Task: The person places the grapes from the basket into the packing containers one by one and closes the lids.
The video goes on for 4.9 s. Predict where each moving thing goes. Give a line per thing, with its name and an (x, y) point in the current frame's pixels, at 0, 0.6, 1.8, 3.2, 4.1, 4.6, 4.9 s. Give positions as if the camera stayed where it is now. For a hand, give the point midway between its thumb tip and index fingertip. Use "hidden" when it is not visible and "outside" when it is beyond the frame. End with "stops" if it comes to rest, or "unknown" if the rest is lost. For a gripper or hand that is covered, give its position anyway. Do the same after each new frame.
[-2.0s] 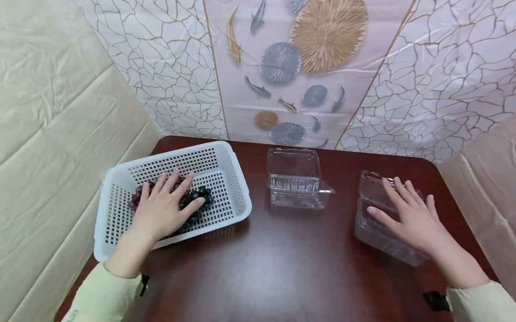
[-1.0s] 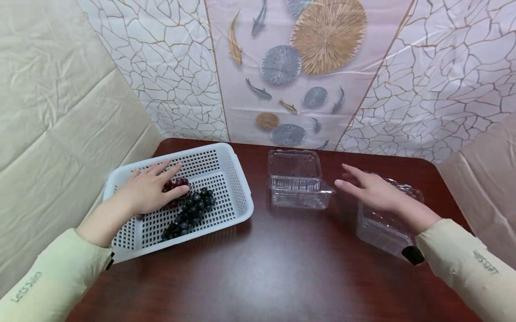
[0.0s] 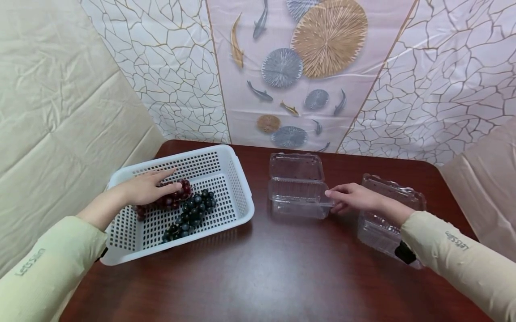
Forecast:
bunch of red grapes: (166, 199) (166, 199) (166, 199) (153, 209) (152, 205) (148, 192) (151, 178)
left hand: (184, 175) (178, 172) (173, 183) (178, 196) (172, 188) (169, 178) (171, 165)
right hand: (331, 192) (330, 206) stops

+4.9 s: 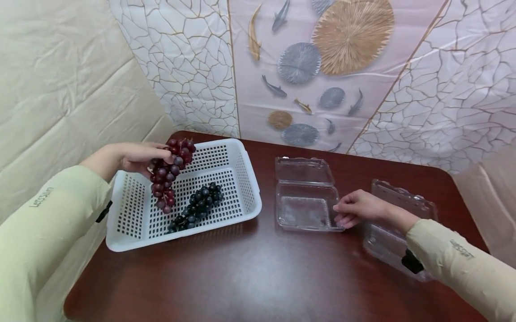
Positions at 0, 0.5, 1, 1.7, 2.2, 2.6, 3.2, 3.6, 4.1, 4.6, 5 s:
bunch of red grapes: (170, 169) (191, 156) (230, 149) (281, 154) (303, 167) (306, 177) (306, 190) (307, 197) (309, 200) (311, 206) (311, 206)
left hand: (181, 156) (205, 142) (245, 139) (294, 145) (318, 160) (323, 168) (319, 183) (316, 192) (320, 194) stops

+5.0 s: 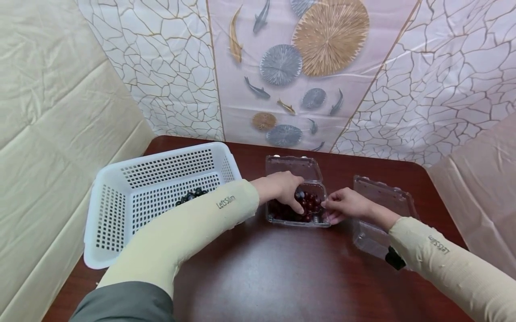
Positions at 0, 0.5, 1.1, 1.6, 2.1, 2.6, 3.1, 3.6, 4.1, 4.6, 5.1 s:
left hand: (308, 195) (296, 169) (284, 155) (285, 157) (285, 152) (284, 139) (292, 148) (297, 164) (295, 181) (294, 199) (293, 215)
right hand: (328, 208) (328, 208) (327, 208) (327, 208) (328, 208) (328, 208) (327, 206) (326, 206) (340, 195) (341, 193) (342, 204)

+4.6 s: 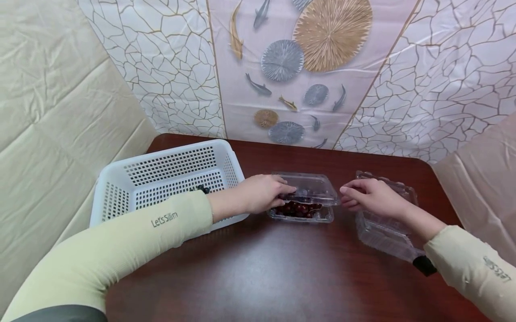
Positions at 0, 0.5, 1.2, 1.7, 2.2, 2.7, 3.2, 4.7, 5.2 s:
left hand: (296, 196) (295, 212) (293, 219) (292, 219) (292, 219) (292, 219) (291, 240) (279, 212) (288, 223)
right hand: (344, 190) (345, 201) (333, 232) (328, 223) (327, 216) (327, 217) (326, 217) (324, 216) (321, 212)

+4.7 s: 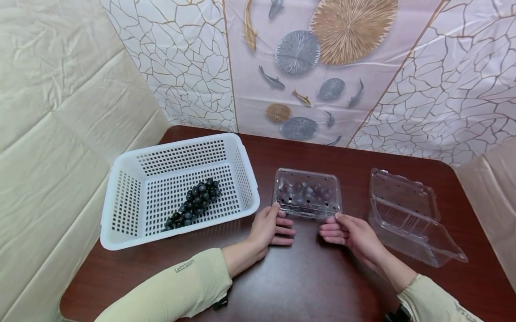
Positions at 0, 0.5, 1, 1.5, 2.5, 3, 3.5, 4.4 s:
clear plastic clamshell container: (410, 219) (410, 219) (410, 219) (410, 219) (410, 219) hidden hidden (399, 215)
left hand: (287, 209) (296, 220) (302, 207) (293, 177) (238, 155) (218, 164) (208, 172) (202, 182)
right hand: (334, 216) (331, 212) (328, 217) (350, 206) (443, 220) unknown

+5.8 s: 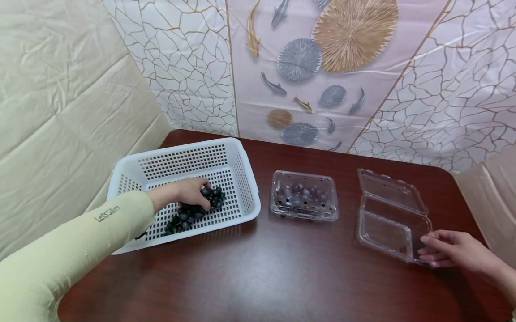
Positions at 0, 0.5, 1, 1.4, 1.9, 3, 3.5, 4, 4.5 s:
bunch of black grapes: (195, 209) (197, 205) (197, 194) (205, 183) (220, 170) (303, 175) (345, 177) (366, 184) (389, 192)
left hand: (217, 197) (214, 192) (215, 177) (222, 163) (239, 152) (323, 158) (362, 160) (383, 166) (404, 173)
right hand: (423, 242) (422, 241) (421, 239) (420, 237) (421, 236) (422, 236) (421, 234) stops

